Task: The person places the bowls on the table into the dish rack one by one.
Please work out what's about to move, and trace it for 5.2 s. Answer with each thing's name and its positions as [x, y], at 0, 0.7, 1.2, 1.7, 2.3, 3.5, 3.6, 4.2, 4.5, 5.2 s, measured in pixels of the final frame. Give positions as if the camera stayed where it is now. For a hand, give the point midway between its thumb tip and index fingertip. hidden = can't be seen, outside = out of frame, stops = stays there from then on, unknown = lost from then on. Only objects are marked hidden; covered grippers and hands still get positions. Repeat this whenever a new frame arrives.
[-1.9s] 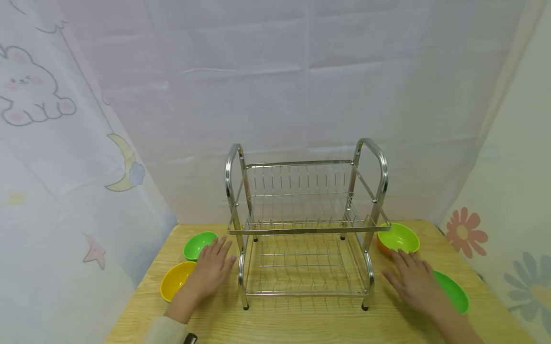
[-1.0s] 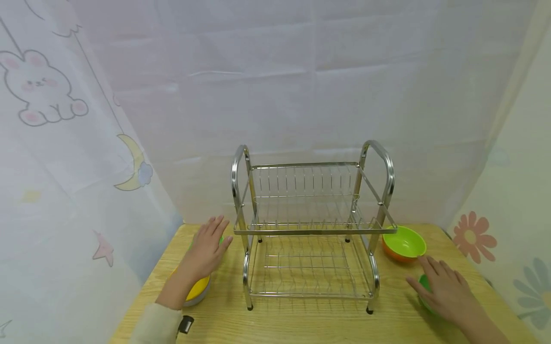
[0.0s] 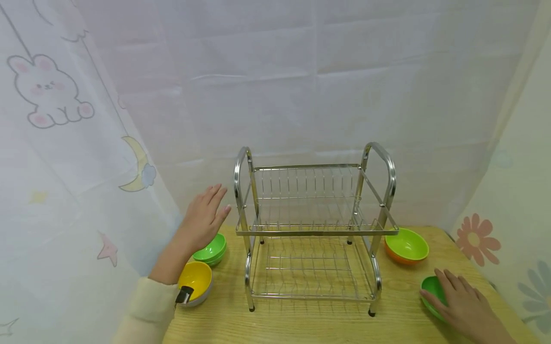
green plastic bowl: [443, 297] [443, 297] [443, 297] [443, 297] [444, 299] [431, 296] [429, 296] [418, 298] [413, 301] [400, 307]
left hand: [232, 199] [236, 175] [248, 162] unknown
right hand: [437, 283] [443, 291] [448, 297] [453, 304] [458, 306] [444, 299] [442, 299] [429, 301] [425, 305] [408, 311]

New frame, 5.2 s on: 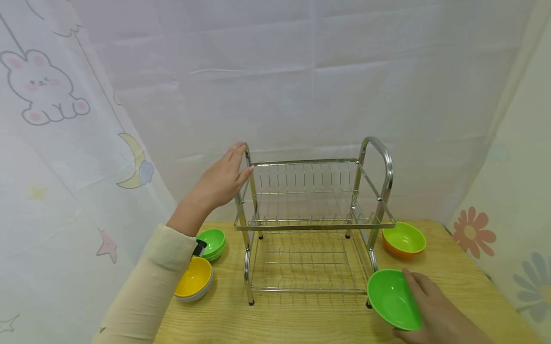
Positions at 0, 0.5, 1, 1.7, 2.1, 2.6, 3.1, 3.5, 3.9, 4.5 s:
green plastic bowl: [397, 299] [384, 299] [370, 296] [354, 290] [347, 287] [335, 286] [328, 284] [324, 283] [318, 282] [314, 283]
right hand: [405, 303] [391, 303] [376, 298] [361, 292] [353, 289] [341, 287] [334, 286] [329, 286] [323, 285] [321, 286]

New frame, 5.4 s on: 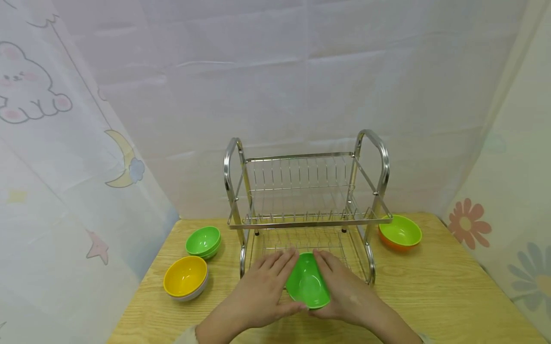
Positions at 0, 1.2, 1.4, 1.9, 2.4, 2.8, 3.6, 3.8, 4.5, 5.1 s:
green plastic bowl: [308, 281] [301, 283] [297, 277] [301, 267] [307, 272] [304, 271] [296, 261] [294, 260] [288, 257] [283, 258]
left hand: [309, 281] [306, 286] [302, 279] [306, 269] [312, 273] [304, 274] [237, 214] [235, 195] [242, 148] [253, 140]
right hand: [316, 282] [308, 286] [308, 278] [314, 257] [315, 252] [310, 255] [300, 247] [297, 245] [288, 244] [283, 243]

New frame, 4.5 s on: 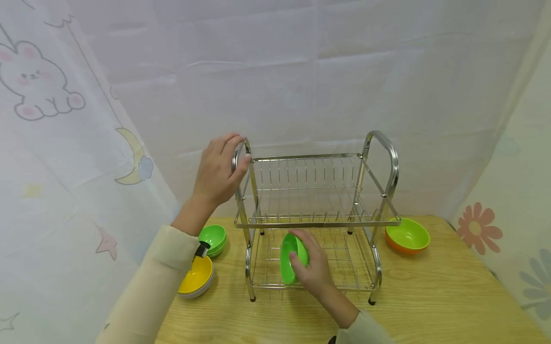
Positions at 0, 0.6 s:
left hand: [250, 148] [261, 140]

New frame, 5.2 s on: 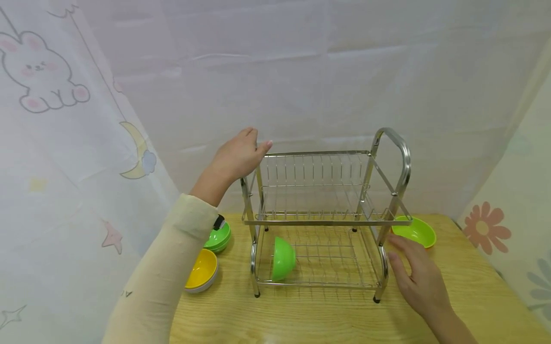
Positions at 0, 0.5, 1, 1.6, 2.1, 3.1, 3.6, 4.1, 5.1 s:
right hand: [396, 247] [412, 242] [419, 236] [419, 234] stops

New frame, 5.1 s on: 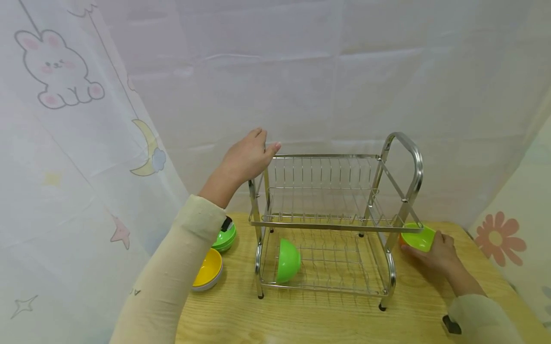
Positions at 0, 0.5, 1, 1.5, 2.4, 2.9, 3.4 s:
lime yellow-green plastic bowl: [423, 239] [423, 238] [426, 234] [428, 235] [433, 257] [427, 268] [409, 277]
right hand: [432, 239] [433, 238] [435, 235] [438, 235] [441, 258] [435, 271] [418, 282]

